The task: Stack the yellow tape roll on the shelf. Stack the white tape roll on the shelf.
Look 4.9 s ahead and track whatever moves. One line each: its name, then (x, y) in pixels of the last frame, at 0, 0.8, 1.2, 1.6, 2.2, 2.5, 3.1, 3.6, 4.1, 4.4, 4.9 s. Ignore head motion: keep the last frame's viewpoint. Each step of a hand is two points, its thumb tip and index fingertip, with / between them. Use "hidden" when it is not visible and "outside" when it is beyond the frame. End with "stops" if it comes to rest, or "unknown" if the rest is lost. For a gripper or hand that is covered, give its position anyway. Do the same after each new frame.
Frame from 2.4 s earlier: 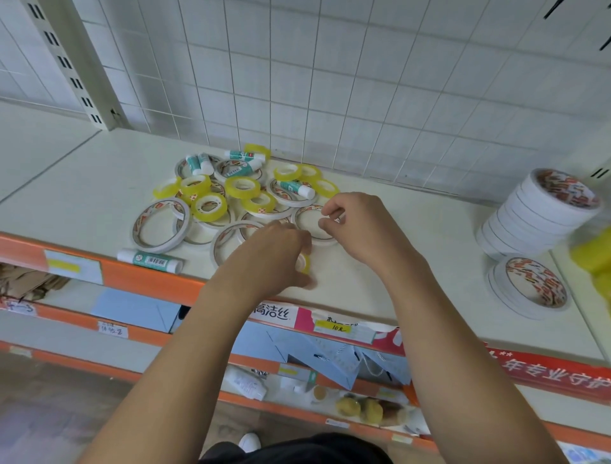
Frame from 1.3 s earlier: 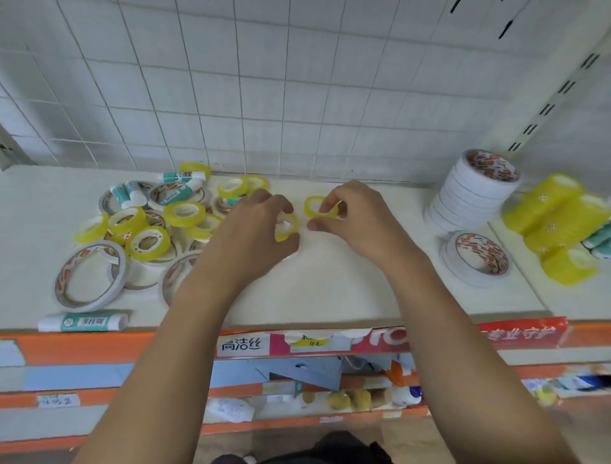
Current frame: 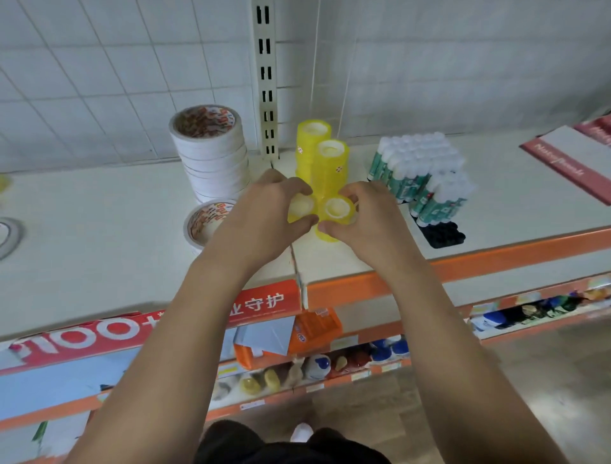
small yellow tape roll: (301, 207) (334, 203) (337, 203) (337, 203) (342, 204) stops
white tape roll: outside outside outside outside outside outside outside outside outside (32, 239) (156, 214)
white tape roll: (4, 235) (4, 235) (4, 235) (4, 235) (4, 235) (4, 235) (4, 235) outside (40, 237) (124, 222) (213, 220)
left hand: (316, 219)/(311, 188) (351, 222)/(321, 187) (337, 221)/(319, 209) (336, 223)/(317, 210) (198, 239)/(206, 242) outside outside outside outside (26, 265)/(36, 221) (162, 232)/(162, 194)
right hand: (318, 226)/(341, 192) (329, 231)/(345, 223) (333, 230)/(358, 227) (332, 239)/(351, 228) (217, 240)/(213, 242) outside outside outside outside (56, 252)/(95, 220) (170, 250)/(207, 213)

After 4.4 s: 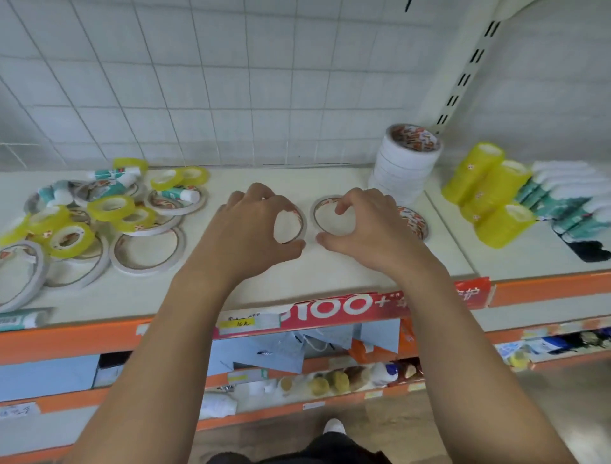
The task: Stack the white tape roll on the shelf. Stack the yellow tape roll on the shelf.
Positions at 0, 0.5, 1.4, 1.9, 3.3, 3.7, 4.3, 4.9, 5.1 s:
white tape roll: (284, 223) (374, 211) (401, 219) (415, 219) stops
white tape roll: (333, 216) (400, 220) (403, 226) (410, 230) (410, 224) stops
small yellow tape roll: (49, 220) (49, 220) (49, 220) (49, 220) (49, 220) (53, 220) (59, 220) (202, 214) (292, 222)
small yellow tape roll: (111, 208) (111, 208) (111, 208) (111, 208) (111, 208) (111, 208) (103, 200) (250, 211) (336, 223)
left hand: (304, 244)/(296, 208) (397, 226)/(382, 195) (418, 242)/(391, 190) (421, 253)/(395, 221) (137, 241)/(137, 232) (64, 229)/(69, 217) (59, 223)/(59, 201) (215, 231)/(209, 189) (305, 241)/(300, 204)
right hand: (316, 235)/(337, 212) (388, 243)/(411, 214) (418, 255)/(416, 216) (428, 258)/(427, 228) (163, 233)/(169, 229) (105, 218)/(111, 213) (77, 213)/(81, 177) (231, 225)/(241, 189) (317, 235)/(328, 201)

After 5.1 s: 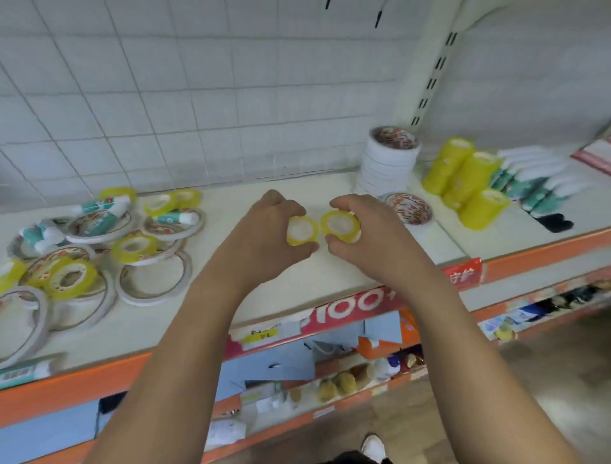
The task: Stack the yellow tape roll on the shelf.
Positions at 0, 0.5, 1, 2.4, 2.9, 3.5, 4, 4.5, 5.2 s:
small yellow tape roll: (302, 231) (466, 206) (486, 190) (507, 189) (499, 191) stops
small yellow tape roll: (341, 226) (482, 210) (492, 196) stops
left hand: (317, 246)/(305, 212) (474, 222)/(458, 187) (496, 203)/(476, 175) (521, 201)/(487, 197) (500, 212)/(481, 198) (431, 206)/(417, 202) (147, 318)/(125, 307) (73, 309)/(58, 284) (93, 281)/(61, 243)
right hand: (326, 239)/(330, 206) (480, 217)/(480, 186) (489, 203)/(498, 176) (507, 210)/(523, 210) (511, 213)/(505, 195) (446, 204)/(431, 187) (187, 292)/(169, 262) (125, 278)/(117, 255) (121, 261)/(120, 231)

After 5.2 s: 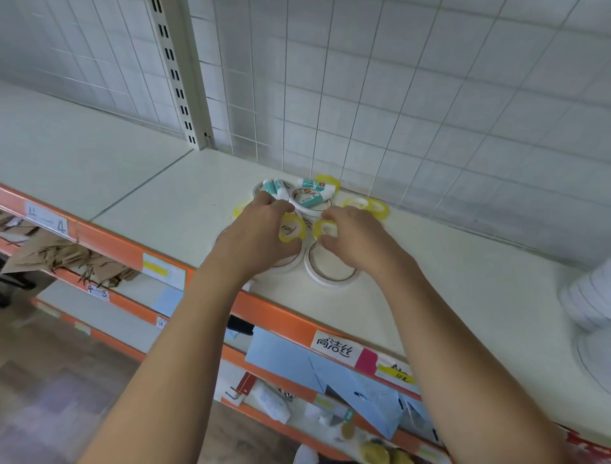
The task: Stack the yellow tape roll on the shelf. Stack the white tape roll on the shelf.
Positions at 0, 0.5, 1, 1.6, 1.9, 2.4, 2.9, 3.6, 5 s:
small yellow tape roll: (290, 228) (343, 272) (578, 361) outside outside outside outside outside outside
small yellow tape roll: (326, 230) (387, 279) outside outside outside outside outside outside outside
left hand: (299, 243)/(293, 205) (352, 290)/(349, 245) (594, 399)/(598, 340) outside outside outside outside outside (268, 266)/(255, 233)
right hand: (318, 237)/(325, 214) (370, 297)/(384, 255) outside outside outside outside outside outside (293, 275)/(295, 263)

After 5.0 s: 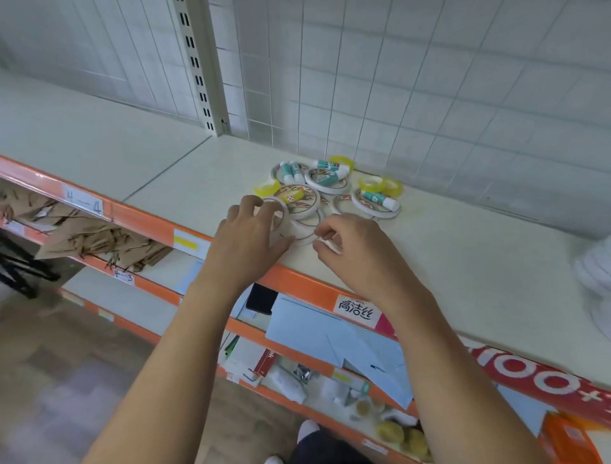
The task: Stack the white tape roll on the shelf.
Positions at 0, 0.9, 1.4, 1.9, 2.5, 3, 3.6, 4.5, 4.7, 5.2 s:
white tape roll: (268, 216) (247, 182) (311, 189) (482, 279) (605, 301) outside outside outside outside outside
white tape roll: (299, 201) (289, 196) (354, 212) (546, 339) outside outside outside outside outside outside
left hand: (291, 236)/(277, 207) (257, 199)/(257, 167) (318, 209)/(329, 171) (491, 316)/(516, 268) outside outside outside outside outside (582, 308)/(556, 276)
right hand: (315, 242)/(316, 232) (266, 206)/(295, 182) (318, 216)/(363, 190) (499, 336)/(562, 314) outside outside outside outside outside outside

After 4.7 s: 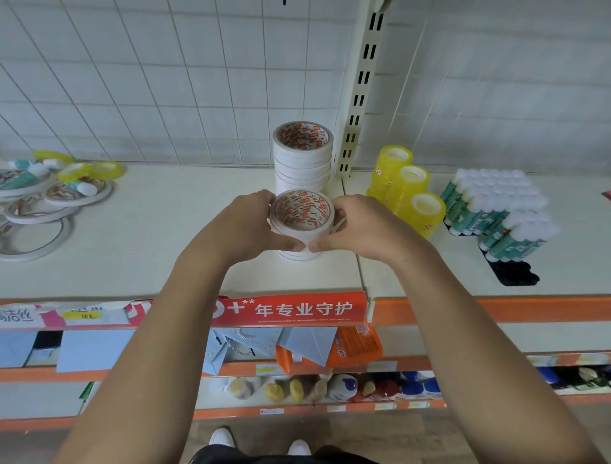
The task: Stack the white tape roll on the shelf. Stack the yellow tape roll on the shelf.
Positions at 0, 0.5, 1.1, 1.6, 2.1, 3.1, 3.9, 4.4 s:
small yellow tape roll: (74, 171) (74, 171) (74, 171) (74, 171) (89, 169) (110, 196) (351, 243) (378, 259)
small yellow tape roll: (106, 169) (106, 169) (106, 169) (106, 169) (117, 165) (178, 201) (399, 255) (402, 270)
left hand: (303, 249)/(283, 208) (212, 236)/(203, 215) outside outside/(2, 188) (67, 175)/(75, 163) (101, 204)/(114, 186) (367, 251)/(367, 228) (392, 272)/(387, 240)
right hand: (308, 251)/(315, 228) (220, 204)/(231, 184) (7, 219)/(18, 214) (48, 183)/(51, 187) (99, 158)/(95, 156) (140, 216)/(151, 190) (379, 269)/(393, 239) (383, 285)/(412, 263)

